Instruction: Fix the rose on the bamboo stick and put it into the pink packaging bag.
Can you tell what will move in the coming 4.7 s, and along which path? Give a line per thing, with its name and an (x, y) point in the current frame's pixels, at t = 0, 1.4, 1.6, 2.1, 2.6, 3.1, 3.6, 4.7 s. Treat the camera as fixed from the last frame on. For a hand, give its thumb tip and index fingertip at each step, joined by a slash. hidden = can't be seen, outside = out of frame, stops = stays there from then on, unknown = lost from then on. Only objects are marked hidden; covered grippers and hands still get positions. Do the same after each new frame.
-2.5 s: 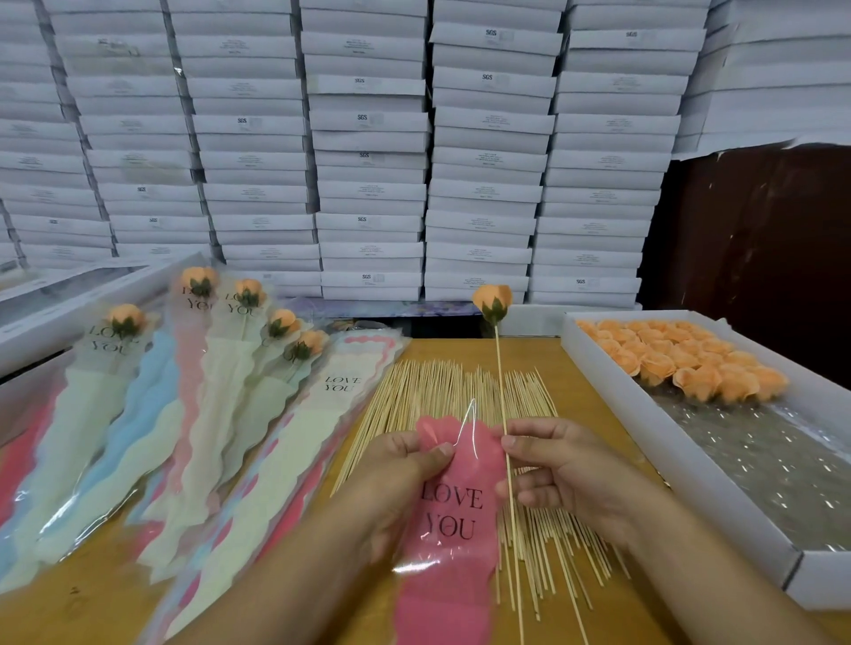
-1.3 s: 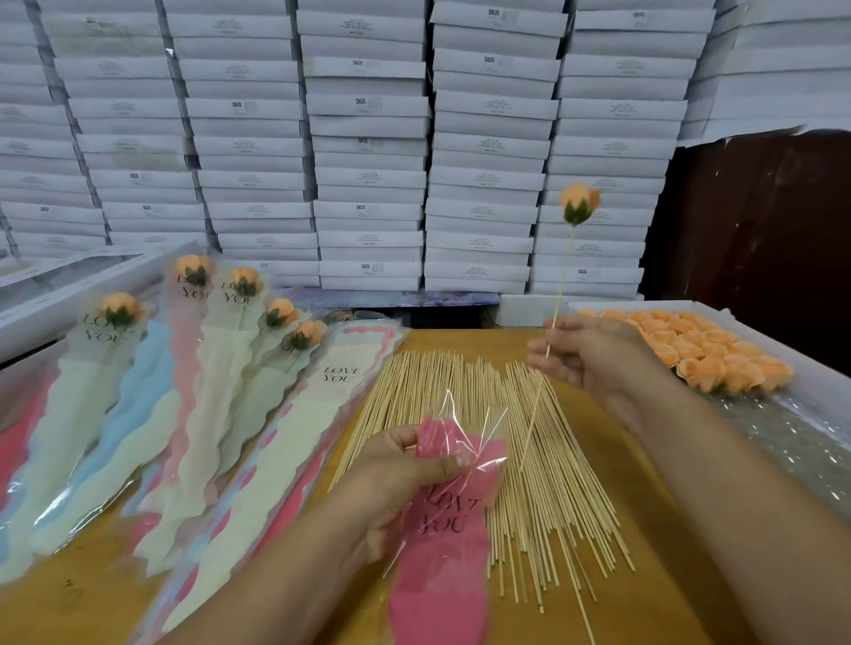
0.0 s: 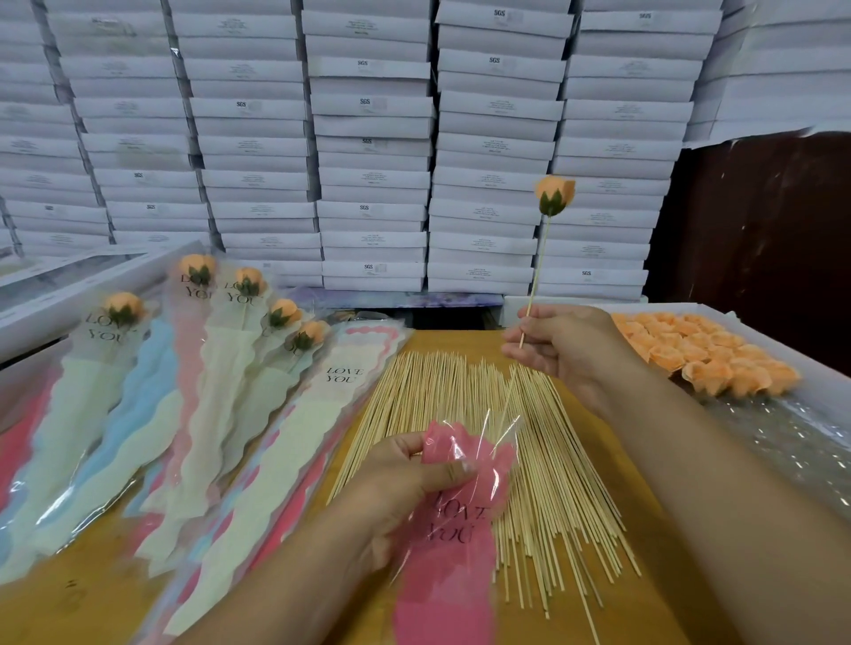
orange rose on bamboo stick: (553, 197) (520, 242) (512, 242) (504, 251) (483, 281) (483, 303) (473, 325) (471, 358)
pink packaging bag: (448, 579) (463, 581) stops
left hand: (483, 481)/(473, 456) (478, 479)/(472, 450) (478, 482)/(465, 448) (487, 486)/(480, 453) (480, 470)/(475, 442) (483, 472)/(469, 442) (484, 467)/(475, 437) (486, 478)/(483, 446)
right hand: (520, 326)/(517, 318) (481, 375)/(478, 373) (477, 373)/(474, 376) (485, 344)/(482, 344) (467, 370)/(461, 377) (471, 354)/(466, 364) (464, 360)/(458, 380) (478, 331)/(469, 327)

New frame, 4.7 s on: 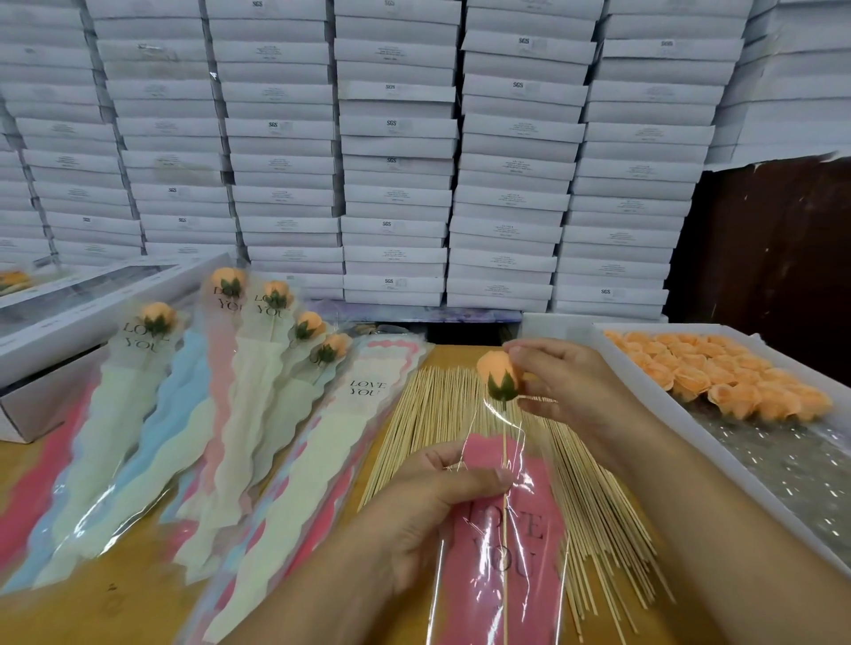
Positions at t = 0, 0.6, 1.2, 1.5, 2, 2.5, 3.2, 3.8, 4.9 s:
orange rose on bamboo stick: (500, 376) (481, 421) (486, 454) (486, 482) (478, 515) (470, 540) (444, 472) (520, 400) (538, 350)
pink packaging bag: (500, 598) (496, 599) (480, 603) (474, 608) (468, 613) (459, 618) (493, 601) (518, 531) (522, 488)
left hand: (519, 496)/(514, 465) (503, 466)/(510, 464) (494, 452)/(499, 453) (498, 454)/(496, 443) (502, 470)/(484, 446) (491, 467)/(488, 450) (427, 402)/(438, 403) (521, 499)/(523, 502) (528, 528)/(529, 514)
right hand: (507, 350)/(499, 345) (485, 397)/(479, 398) (508, 386)/(482, 390) (517, 389)/(476, 401) (512, 396)/(464, 414) (494, 419)/(453, 427) (448, 516)/(437, 493) (505, 424)/(498, 421) (518, 421)/(514, 415)

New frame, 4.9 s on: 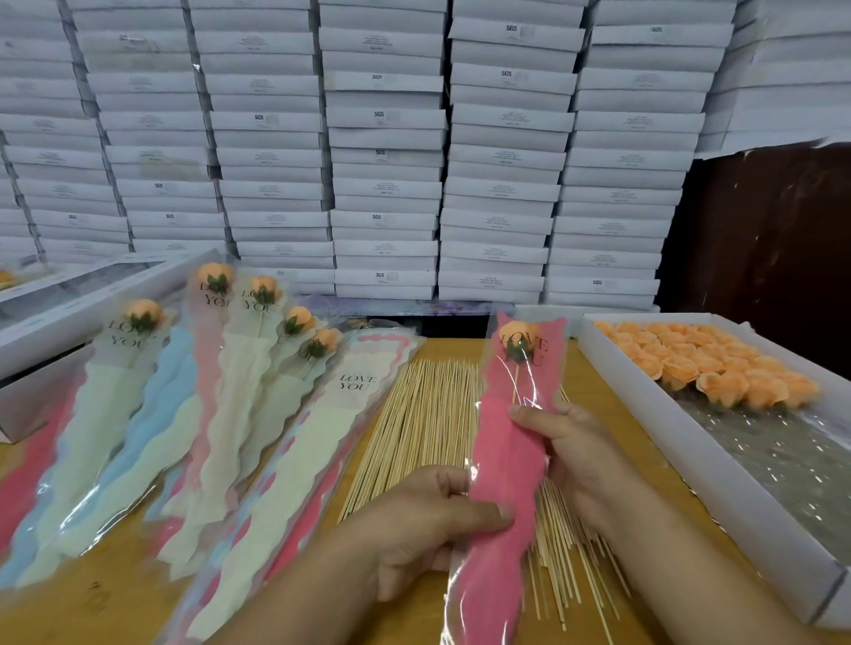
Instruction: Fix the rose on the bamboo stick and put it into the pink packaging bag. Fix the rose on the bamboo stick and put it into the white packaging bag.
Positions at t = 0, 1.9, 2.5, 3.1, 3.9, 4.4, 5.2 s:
orange rose on bamboo stick: (519, 340) (154, 305) (152, 317) stops
pink packaging bag: (504, 479) (158, 417) (153, 428) (147, 430) stops
left hand: (513, 518)/(515, 504) (156, 412)/(133, 402) (204, 401)/(175, 372) (469, 418)/(451, 391) (491, 469)/(478, 429) stops
right hand: (505, 412)/(501, 407) (526, 396)/(498, 407) (524, 396)/(498, 406) (526, 398)/(501, 404) (589, 357)/(570, 365) (717, 409)/(712, 385) (736, 408)/(738, 411)

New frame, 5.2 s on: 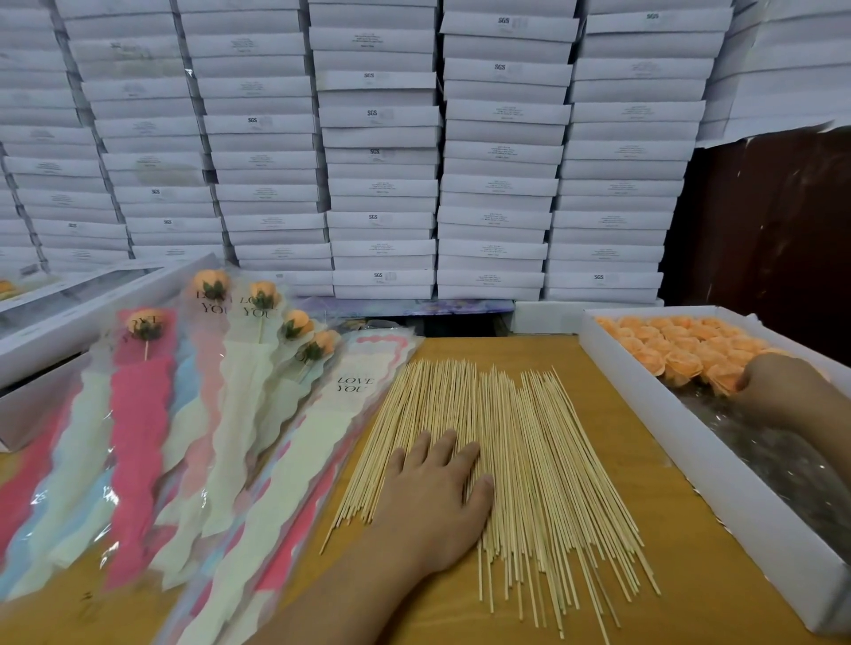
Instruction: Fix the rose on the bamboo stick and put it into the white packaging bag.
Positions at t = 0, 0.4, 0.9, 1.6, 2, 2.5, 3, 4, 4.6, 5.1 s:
orange rose head: (726, 379) (726, 375) (715, 367) (725, 355) (604, 328) (479, 439) (454, 421) (439, 414) (422, 407) (386, 388)
bamboo stick: hidden hidden hidden hidden hidden hidden hidden (538, 480) (550, 452) (567, 434)
left hand: (488, 470)/(475, 429) (488, 470)/(475, 431) (488, 470)/(475, 430) (488, 470)/(475, 429) (486, 460)/(472, 429) (496, 466)/(486, 443) (473, 433)/(460, 433) (460, 424)/(437, 443) (443, 419)/(435, 424) (411, 396)/(417, 399)
right hand: (741, 403)/(744, 407) (726, 402)/(750, 404) (703, 388)/(706, 361) (733, 368)/(731, 357) (597, 323)/(593, 311) (470, 434)/(467, 402) (531, 406)/(535, 433) (515, 463)/(546, 468) (531, 445)/(549, 476) (563, 435)/(557, 441)

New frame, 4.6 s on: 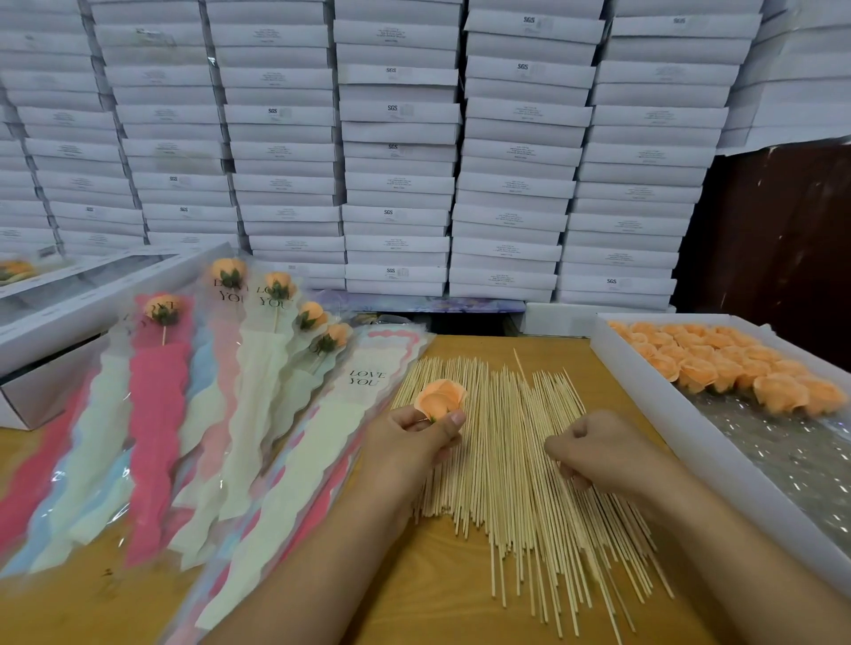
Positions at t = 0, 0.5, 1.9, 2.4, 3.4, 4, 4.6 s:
orange rose head: (440, 402) (406, 381) (383, 379) (381, 379) stops
bamboo stick: (564, 452) (582, 435) (568, 448) (562, 439) (558, 435) (556, 443) (556, 449)
left hand: (459, 415)/(449, 419) (428, 391)/(433, 394) (407, 381)/(413, 387) (405, 382)/(411, 385) (403, 387)/(407, 389) stops
right hand: (545, 445)/(563, 476) (578, 435)/(572, 441) (585, 456)/(578, 457) (563, 445)/(573, 452) (552, 442)/(565, 448) (553, 443)/(561, 461) (556, 444)/(562, 473)

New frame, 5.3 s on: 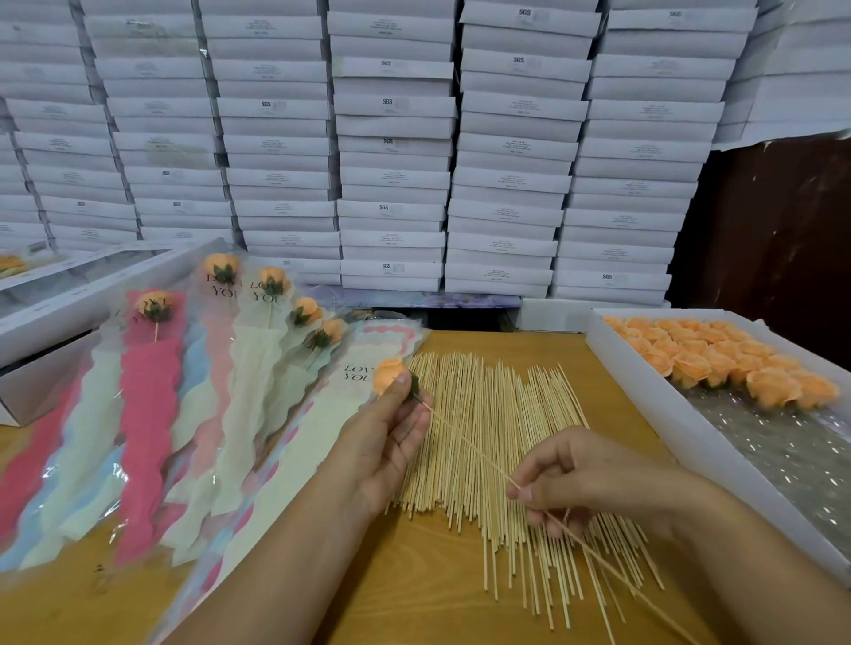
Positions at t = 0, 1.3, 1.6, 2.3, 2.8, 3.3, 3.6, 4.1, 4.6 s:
orange rose head: (394, 379) (552, 310) stops
bamboo stick: (528, 496) (537, 470) stops
white packaging bag: (298, 461) (298, 461) (301, 464) (300, 472) (312, 475) (313, 477) (311, 475) (302, 468) (316, 468)
left hand: (414, 379)/(419, 385) (429, 397)/(436, 387) (365, 394)/(352, 388) (354, 401)/(352, 412) (370, 424)/(334, 402) (364, 428)/(329, 387) (362, 432)/(331, 388) (325, 402)/(322, 407) (349, 382)/(351, 383)
right hand: (513, 499)/(507, 503) (530, 429)/(523, 415) (532, 428)/(524, 414) (537, 423)/(530, 408) stops

